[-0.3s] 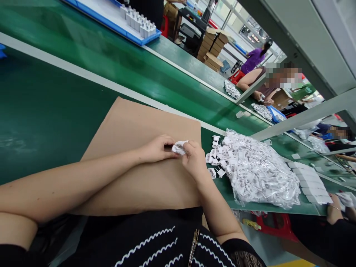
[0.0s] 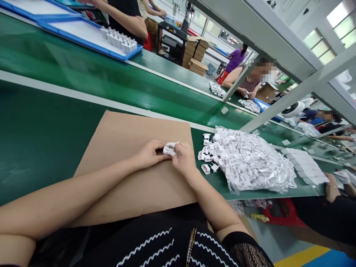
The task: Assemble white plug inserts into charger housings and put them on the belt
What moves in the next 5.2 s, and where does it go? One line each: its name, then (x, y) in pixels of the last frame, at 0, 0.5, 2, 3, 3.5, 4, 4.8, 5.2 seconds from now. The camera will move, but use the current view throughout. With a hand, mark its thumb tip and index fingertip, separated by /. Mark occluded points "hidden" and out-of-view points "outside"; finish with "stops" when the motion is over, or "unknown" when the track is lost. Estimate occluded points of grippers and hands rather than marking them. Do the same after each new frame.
white charger housing: (167, 151) (165, 151) hidden (75, 60) stops
white plug insert: (171, 149) (169, 149) hidden (68, 48) stops
right hand: (176, 154)/(171, 152) (175, 154)/(169, 148) (186, 150)/(186, 138) (186, 144)/(185, 136) (185, 142)/(185, 137) (183, 142)/(183, 138) (181, 144)/(182, 139) (179, 143)/(180, 140)

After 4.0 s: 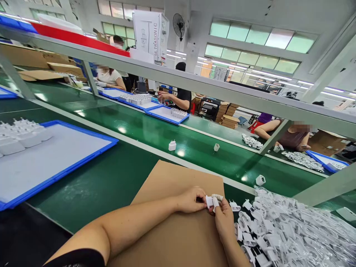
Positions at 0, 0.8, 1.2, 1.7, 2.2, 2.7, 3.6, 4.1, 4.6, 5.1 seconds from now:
white charger housing: (260, 180) (260, 180) (260, 180) (260, 180) (260, 180) (260, 180) (215, 218) (201, 209) stops
white plug insert: (211, 201) (210, 202) (208, 201) (208, 202) (204, 199) (196, 204) (208, 193) (205, 203) stops
left hand: (208, 208)/(205, 208) (206, 208)/(206, 209) (202, 209)/(204, 209) (205, 208)/(203, 209) (204, 209)/(203, 210) (214, 178)/(209, 173) (210, 218)/(201, 203) (206, 217)/(201, 209) stops
right hand: (212, 203)/(212, 196) (210, 205)/(211, 198) (207, 203)/(209, 198) (209, 207)/(209, 198) (214, 209)/(211, 198) (212, 217)/(208, 208) (215, 202)/(214, 197) (209, 213)/(202, 206) (212, 211)/(206, 201) (211, 215)/(204, 207)

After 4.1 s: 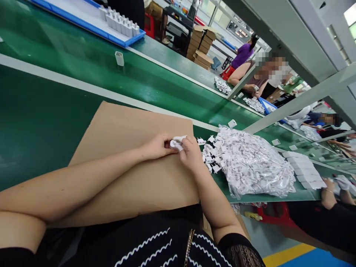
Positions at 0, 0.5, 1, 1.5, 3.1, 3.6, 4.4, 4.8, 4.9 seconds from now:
white charger housing: (174, 144) (174, 144) (174, 144) (175, 145) hidden (131, 86) stops
white plug insert: (178, 143) (180, 141) (178, 142) (171, 140) hidden (129, 80) stops
white charger housing: (232, 123) (232, 123) (232, 123) (232, 123) hidden (179, 143) (174, 145) stops
white plug insert: hidden hidden hidden hidden hidden (192, 142) (179, 143) stops
right hand: (182, 148)/(175, 143) (184, 146)/(178, 139) (184, 149)/(177, 144) (181, 146)/(180, 135) unknown

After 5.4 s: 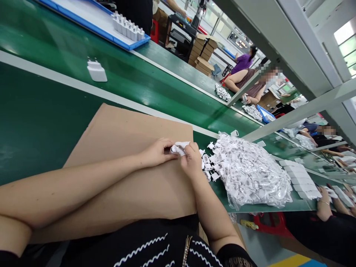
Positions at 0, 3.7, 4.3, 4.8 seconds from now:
white charger housing: (174, 150) (56, 60) stops
white plug insert: (179, 149) (130, 89) stops
white plug insert: hidden (192, 155) (182, 156) (176, 157)
right hand: (183, 151)/(177, 148) (183, 149)/(184, 145) (182, 157)/(177, 154) (183, 156)/(178, 153)

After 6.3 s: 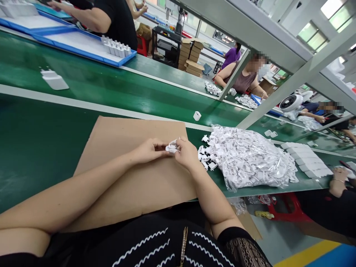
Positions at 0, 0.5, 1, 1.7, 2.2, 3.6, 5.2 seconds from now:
white charger housing: (170, 149) (174, 150) (167, 109) (151, 105) (151, 105) (151, 105) hidden
white plug insert: (172, 147) (177, 147) (167, 106) (150, 101) (150, 101) (150, 101) hidden
white charger housing: (197, 116) (197, 116) (197, 116) (190, 111) hidden (160, 147) (175, 114)
white plug insert: hidden hidden hidden (204, 137) (177, 143) (166, 145) (175, 111)
left hand: (172, 153)/(174, 148) (171, 154)/(172, 150) (164, 113)/(160, 108) (180, 117)/(179, 111) unknown
right hand: (177, 152)/(173, 149) (175, 151)/(173, 146) (204, 144)/(201, 138) (189, 136)/(191, 132) (177, 144)/(174, 140) (175, 150)/(169, 145) (163, 150)/(174, 139)

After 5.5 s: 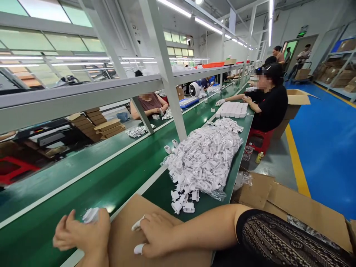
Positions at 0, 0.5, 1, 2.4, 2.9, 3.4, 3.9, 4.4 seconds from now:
white charger housing: (167, 149) (167, 149) (167, 149) (167, 149) (167, 149) (167, 149) (114, 190) (97, 198)
left hand: (101, 208)/(73, 208) (111, 208)/(118, 198) (116, 205)/(121, 199) (116, 208)/(120, 204) (117, 209)/(121, 202) (122, 201)/(121, 198) (114, 202)/(101, 203) (99, 207)/(95, 210)
right hand: (133, 256)/(134, 229) (136, 249)/(133, 233) (138, 249)/(135, 235) (136, 246)/(145, 243) (139, 232)/(131, 241) (171, 198)/(168, 194) (140, 236)/(137, 223) (138, 242)/(136, 225)

